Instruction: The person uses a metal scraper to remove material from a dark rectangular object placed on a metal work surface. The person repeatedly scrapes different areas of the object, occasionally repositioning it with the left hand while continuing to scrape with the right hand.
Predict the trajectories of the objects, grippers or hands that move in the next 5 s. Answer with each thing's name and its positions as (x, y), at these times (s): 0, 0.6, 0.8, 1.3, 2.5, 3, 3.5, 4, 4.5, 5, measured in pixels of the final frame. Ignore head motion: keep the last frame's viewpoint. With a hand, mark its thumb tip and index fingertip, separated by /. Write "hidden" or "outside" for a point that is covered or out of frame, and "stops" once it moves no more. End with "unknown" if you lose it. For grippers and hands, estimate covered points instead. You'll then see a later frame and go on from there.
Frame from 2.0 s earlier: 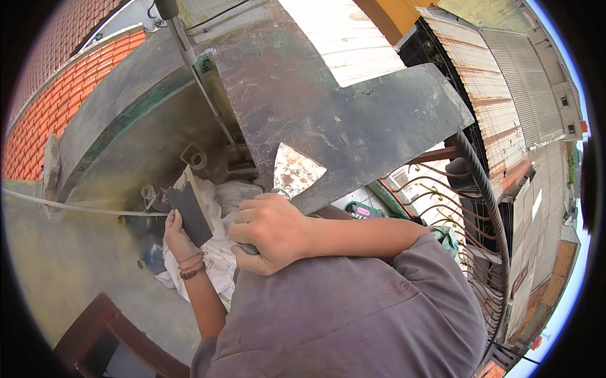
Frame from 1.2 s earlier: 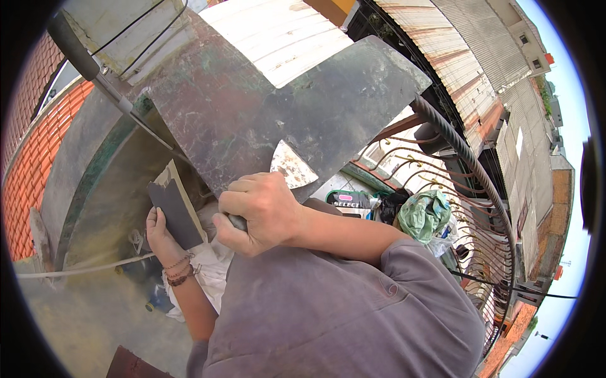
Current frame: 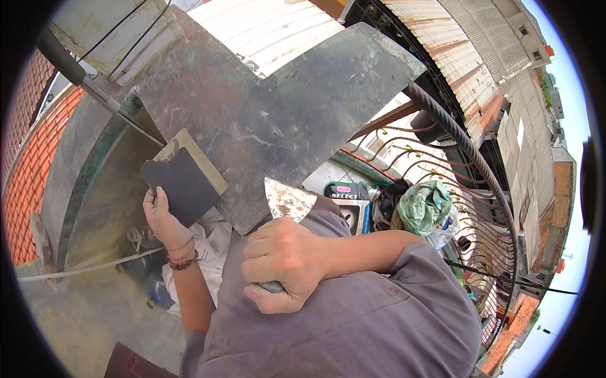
metal scraper with green handle: (286, 212) (304, 179) (301, 181) (295, 181) (360, 147) (372, 160) (330, 170) (327, 155) (321, 158) (314, 154)
dark gray and tan sandpaper sheets: (185, 180) (196, 163) stops
left hand: (159, 188)/(156, 182) (182, 182)/(149, 178) (242, 278)/(242, 210) (250, 265)/(276, 225) (326, 171)/(318, 128) (362, 164)/(367, 158) (355, 197)/(354, 199) (355, 187)/(348, 183) (353, 190)/(342, 181) (348, 183)/(340, 178)
right hand: (252, 272)/(269, 262) (260, 247)/(282, 238) (253, 259)/(263, 250) (249, 262)/(239, 249) (394, 86)/(381, 113) (438, 137)/(422, 165) (374, 199)/(369, 178) (353, 193)/(347, 178) (349, 188)/(340, 178) (344, 181)/(335, 171)

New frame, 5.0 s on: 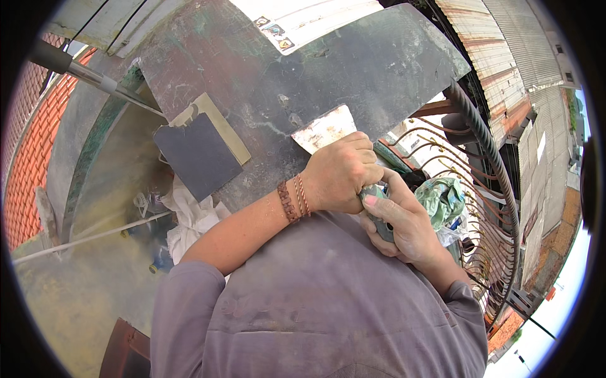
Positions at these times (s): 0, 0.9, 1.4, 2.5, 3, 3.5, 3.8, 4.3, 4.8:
metal scraper with green handle: (339, 151) (370, 148) (298, 50) (274, 43) (243, 57) (257, 45) (258, 35) (258, 36) (260, 40)
left hand: (371, 190)/(363, 183) (384, 163)/(390, 146) (243, 165)/(201, 149) (261, 176)/(228, 160) (256, 178)/(225, 161) unknown
right hand: (369, 195)/(360, 175) (423, 160)/(412, 145) outside outside (182, 3)/(201, 16) outside outside outside outside

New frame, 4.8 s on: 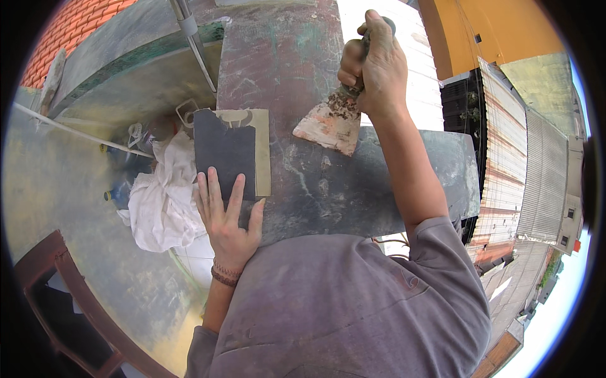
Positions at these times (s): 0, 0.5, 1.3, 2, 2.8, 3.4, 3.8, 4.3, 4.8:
metal scraper with green handle: (345, 102) (357, 97) (349, 131) (346, 135) (398, 112) (361, 220) (351, 238) (346, 228) (349, 208)
right hand: (366, 13)/(355, 33) (377, 9)/(369, 29) (332, 59)/(347, 72) (338, 39)/(345, 69) (424, 38)/(428, 65) (339, 328)/(337, 289) (322, 330)/(327, 298) (304, 323)/(314, 285) (290, 294)/(312, 262)

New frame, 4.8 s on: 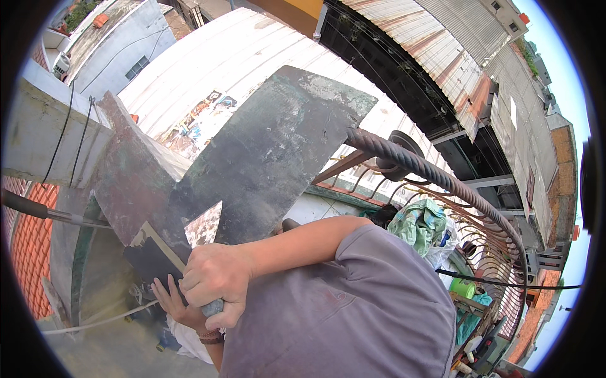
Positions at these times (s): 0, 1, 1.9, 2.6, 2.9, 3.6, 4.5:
metal scraper with green handle: (205, 239) (198, 241) (229, 226) (210, 255) (197, 250) (194, 234) (189, 244)
left hand: (182, 285)/(171, 276) (186, 286)/(175, 277) (207, 235)/(187, 219) (199, 277)/(168, 267) stops
right hand: (216, 324)/(214, 293) (211, 324)/(205, 299) (243, 296)/(244, 275) (247, 319)/(237, 294) (234, 318)/(226, 292) (214, 302)/(212, 281) (221, 305)/(216, 283)

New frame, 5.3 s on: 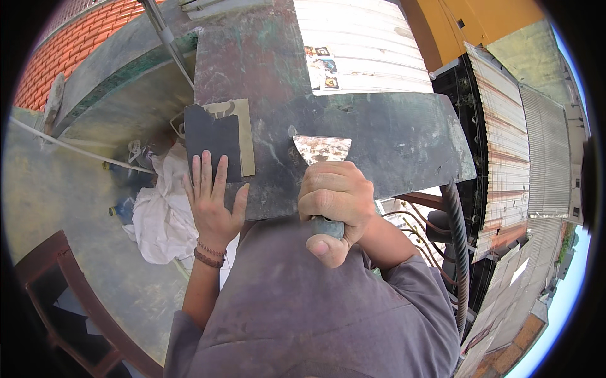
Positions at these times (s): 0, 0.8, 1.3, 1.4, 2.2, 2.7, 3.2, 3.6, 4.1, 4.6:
metal scraper with green handle: (325, 158) (329, 165) (334, 194) (333, 154) (333, 209) (320, 272) (313, 241) (321, 201) (319, 256) (318, 231)
right hand: (308, 254)/(310, 220) (311, 253)/(311, 218) (318, 283)/(320, 245) (297, 227)/(309, 202) (323, 293)/(324, 259) (320, 332)/(313, 295) (309, 302)/(309, 249) (315, 238)/(323, 205) (335, 326)/(325, 270) (333, 276)/(326, 236)

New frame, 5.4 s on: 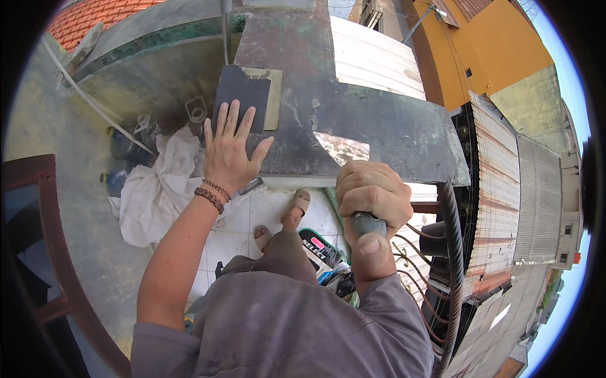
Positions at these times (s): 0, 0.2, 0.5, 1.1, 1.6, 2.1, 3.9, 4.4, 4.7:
metal scraper with green handle: (349, 159) (341, 143) (343, 145) (338, 143) (351, 141) (340, 131) (347, 147) (335, 135) (336, 138)
right hand: (363, 244)/(342, 205) (358, 190)/(340, 171) (369, 183)/(344, 170) (360, 226)/(338, 191) (363, 231)/(345, 188) (331, 177)/(333, 162) (371, 207)/(343, 179) (363, 184)/(344, 168) (376, 187)/(348, 172)

